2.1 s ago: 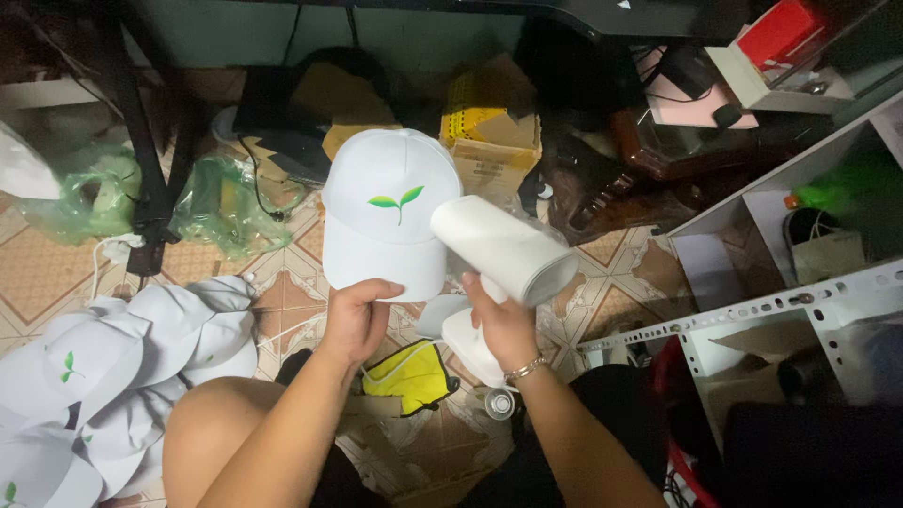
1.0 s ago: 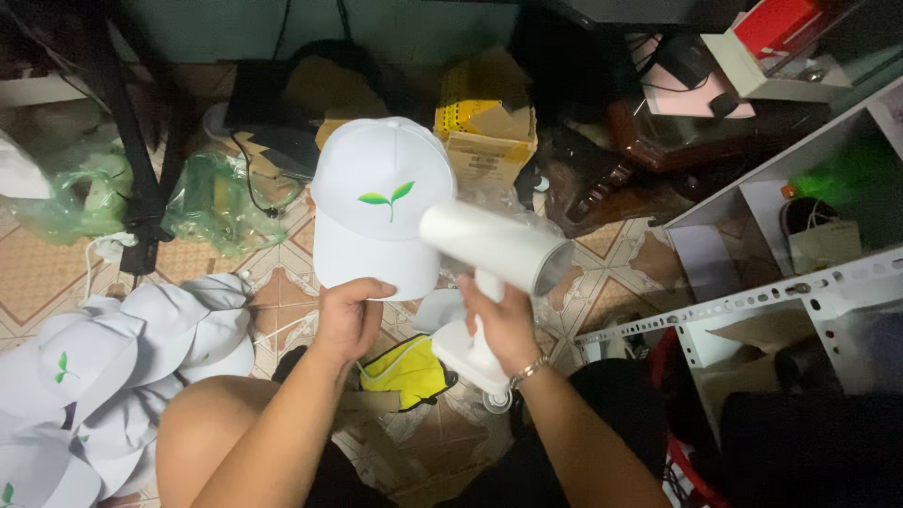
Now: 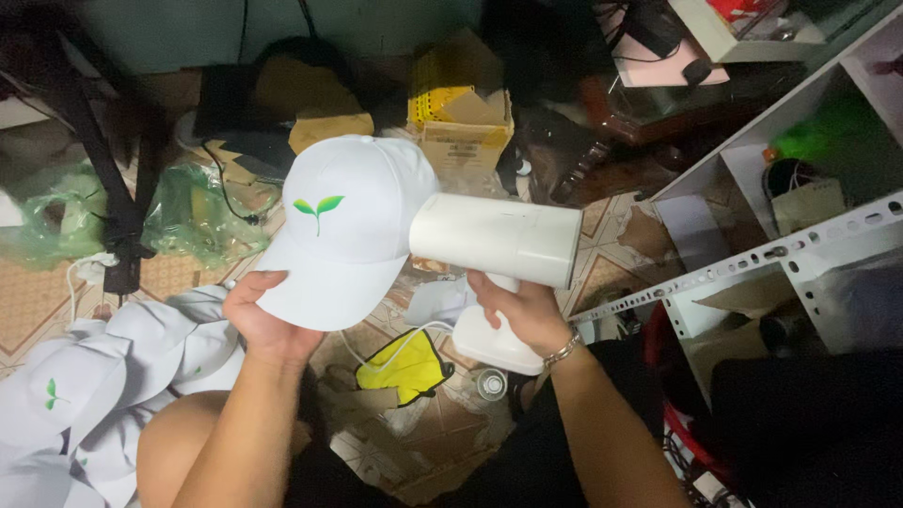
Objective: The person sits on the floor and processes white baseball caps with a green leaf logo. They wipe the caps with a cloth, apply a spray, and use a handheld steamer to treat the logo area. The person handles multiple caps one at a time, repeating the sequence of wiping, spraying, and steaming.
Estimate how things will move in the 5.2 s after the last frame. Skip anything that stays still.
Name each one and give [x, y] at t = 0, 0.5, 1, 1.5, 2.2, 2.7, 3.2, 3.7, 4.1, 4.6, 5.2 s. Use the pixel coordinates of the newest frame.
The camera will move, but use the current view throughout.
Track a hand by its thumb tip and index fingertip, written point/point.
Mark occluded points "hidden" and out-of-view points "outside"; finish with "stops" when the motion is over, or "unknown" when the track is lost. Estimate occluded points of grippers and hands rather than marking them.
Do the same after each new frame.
white baseball cap with green leaf logo: [343, 226] [348, 244] [347, 242] [346, 229] [357, 232] [359, 234] [408, 222] [409, 229] [403, 240] [422, 269] [362, 242]
white handheld steamer: [495, 254] [534, 230] [520, 247] [502, 269] [492, 255] [511, 238] [509, 254] [523, 244] [492, 260] [513, 206] [552, 208]
green watermelon plush toy: hidden hidden hidden hidden hidden hidden [371, 190] [378, 194] [379, 212] [401, 227] hidden
left hand: [270, 272]/[313, 228] [265, 280]/[309, 242] [264, 277]/[304, 247] [264, 281]/[306, 234] [335, 300]/[342, 300] [337, 304]/[347, 295] [356, 321]/[377, 263] [342, 329]/[365, 269] [343, 333]/[376, 277] [343, 341]/[390, 287] [300, 327]/[312, 285]
right hand: [482, 271]/[479, 264] [506, 264]/[504, 264] [497, 274]/[495, 272] [485, 285]/[488, 278] [473, 273]/[475, 277] [478, 271]/[482, 273] [482, 270]/[489, 281] [508, 265]/[519, 267] [482, 283]/[482, 248] [494, 262]/[501, 234] [534, 240]/[538, 225]

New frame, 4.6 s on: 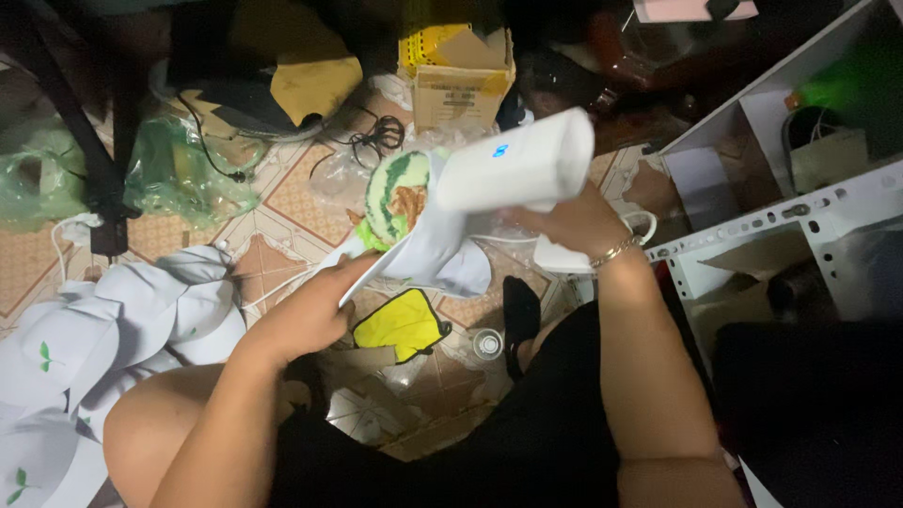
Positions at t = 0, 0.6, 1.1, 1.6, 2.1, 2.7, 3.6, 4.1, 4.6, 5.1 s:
white baseball cap with green leaf logo: [420, 240] [359, 211] [352, 214] [346, 217] [349, 211] [347, 200] [359, 196] [353, 202] [354, 161] [428, 191]
white handheld steamer: [518, 172] [559, 175] [546, 179] [545, 210] [537, 242] [523, 245] [510, 215] [480, 244] [543, 209] [538, 191]
green watermelon plush toy: [398, 195] hidden hidden hidden hidden hidden hidden hidden [289, 142] [388, 158]
left hand: [340, 313]/[388, 258] [296, 298]/[308, 256] [276, 261]/[308, 220] [249, 268]/[292, 203] [262, 262]/[304, 219] [277, 258]/[310, 221] [291, 258]/[330, 212] [292, 262]/[323, 212] [375, 270]/[355, 212] [366, 287]/[389, 240]
right hand: [497, 232]/[504, 202] [539, 209]/[544, 193] [517, 201]/[520, 194] [517, 247]/[518, 236] [516, 244]/[526, 227] [505, 252]/[509, 231] [483, 258]/[482, 260] [458, 261]/[463, 238] [507, 229]/[511, 238] [502, 225]/[509, 235]

